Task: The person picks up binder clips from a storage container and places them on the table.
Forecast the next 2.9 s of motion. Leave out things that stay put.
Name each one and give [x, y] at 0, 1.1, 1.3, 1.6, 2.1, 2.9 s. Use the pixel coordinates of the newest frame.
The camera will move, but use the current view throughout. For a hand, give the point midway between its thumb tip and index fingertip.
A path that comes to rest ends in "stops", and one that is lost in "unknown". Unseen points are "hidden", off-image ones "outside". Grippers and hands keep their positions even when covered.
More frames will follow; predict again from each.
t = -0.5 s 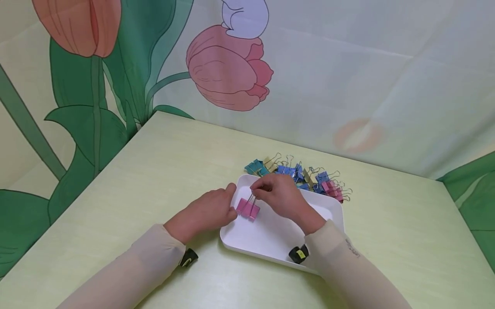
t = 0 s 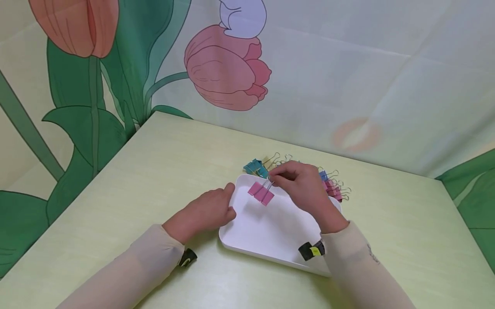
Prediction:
pink binder clip: [261, 193] [313, 172] [322, 169] [330, 169] [347, 173] hidden
right hand: [262, 175] [317, 157] [325, 157] [334, 157] [348, 162] unknown

